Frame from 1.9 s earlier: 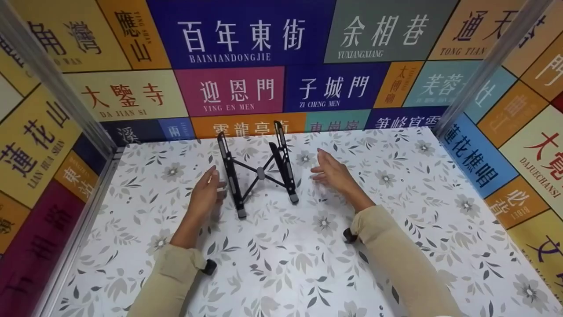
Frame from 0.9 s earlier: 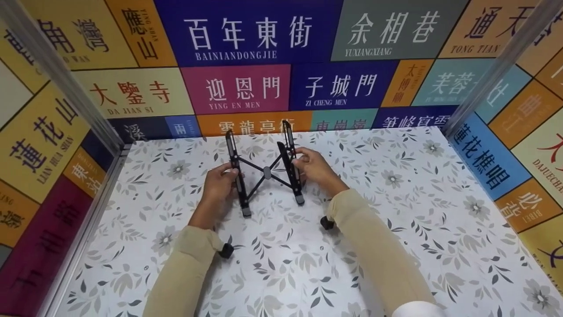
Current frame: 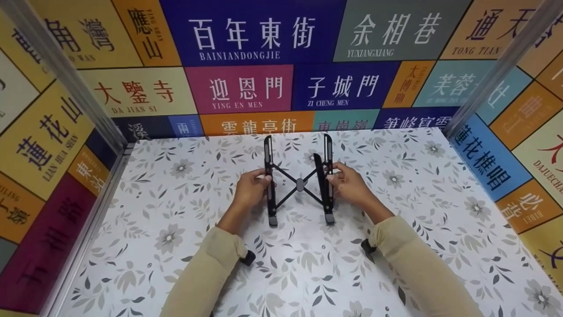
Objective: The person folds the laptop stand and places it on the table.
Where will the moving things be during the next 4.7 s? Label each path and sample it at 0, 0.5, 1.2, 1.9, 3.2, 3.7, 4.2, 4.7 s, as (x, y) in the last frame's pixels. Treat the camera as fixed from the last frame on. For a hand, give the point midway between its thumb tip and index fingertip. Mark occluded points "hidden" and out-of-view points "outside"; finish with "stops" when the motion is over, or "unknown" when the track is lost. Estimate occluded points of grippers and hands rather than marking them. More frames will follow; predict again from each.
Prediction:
left hand: (277, 170) (279, 172) (279, 174) (281, 173) (297, 174) stops
right hand: (332, 170) (334, 172) (334, 173) (331, 174) (322, 176) (315, 177) (309, 178) (307, 177)

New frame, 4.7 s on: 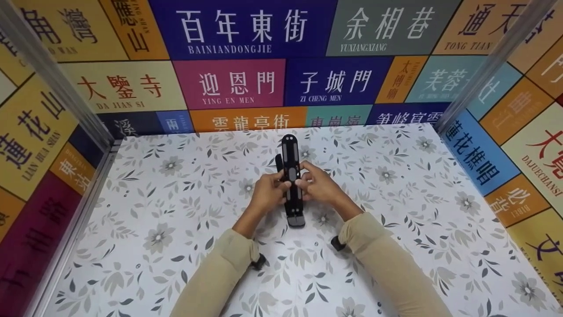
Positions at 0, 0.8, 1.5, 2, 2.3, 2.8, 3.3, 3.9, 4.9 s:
left hand: (294, 171) (299, 190) (305, 194) (304, 195) (302, 197) (295, 200) (290, 200) (288, 197) (271, 220)
right hand: (300, 173) (302, 154) (287, 132) (289, 134) (293, 133) (302, 136) (310, 139) (313, 142) (315, 167)

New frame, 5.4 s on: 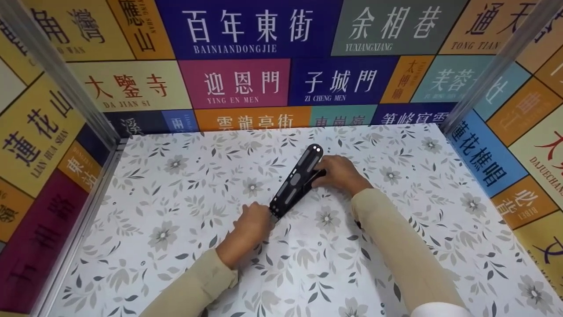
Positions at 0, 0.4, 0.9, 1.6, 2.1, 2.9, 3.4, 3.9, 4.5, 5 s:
left hand: (275, 219) (274, 219) (266, 209) (264, 184) (263, 180) (284, 179) (290, 178) (289, 182) (288, 178) (292, 172)
right hand: (319, 173) (319, 173) (321, 176) (330, 188) (333, 194) (328, 187) (328, 184) (329, 189) (330, 193) (328, 201)

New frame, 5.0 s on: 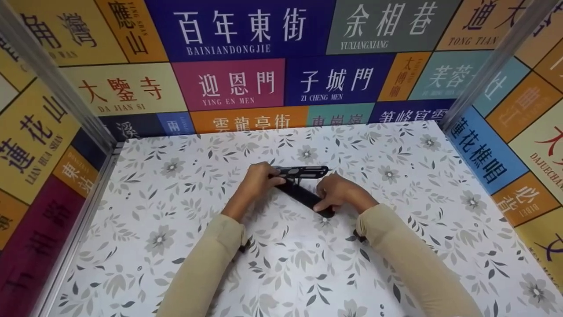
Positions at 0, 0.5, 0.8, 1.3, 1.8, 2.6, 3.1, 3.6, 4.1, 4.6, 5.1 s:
black folding laptop stand: (296, 180) (297, 184) (298, 187) (296, 189) (295, 190) (295, 189) (295, 189) (295, 189) (295, 193) (294, 197) (293, 200)
left hand: (289, 173) (291, 173) (294, 172) (296, 170) (296, 168) (295, 187) (296, 184) (294, 175) (294, 179) (291, 186) (291, 188)
right hand: (326, 202) (318, 213) (312, 216) (301, 218) (306, 212) (307, 189) (307, 187) (307, 174) (304, 180) (304, 185) (303, 188)

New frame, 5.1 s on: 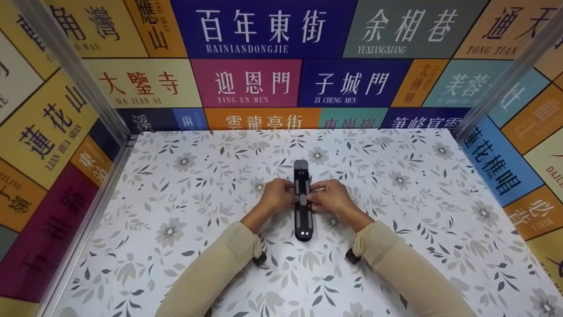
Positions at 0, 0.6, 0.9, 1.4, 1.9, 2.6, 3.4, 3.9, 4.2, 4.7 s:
black folding laptop stand: (303, 200) (303, 200) (303, 200) (303, 199) (303, 200) (304, 194) (306, 187) stops
left hand: (301, 188) (302, 190) (301, 189) (311, 211) (308, 220) (307, 214) (312, 207) stops
right hand: (313, 189) (313, 189) (313, 189) (311, 200) (313, 221) (312, 213) (314, 206) stops

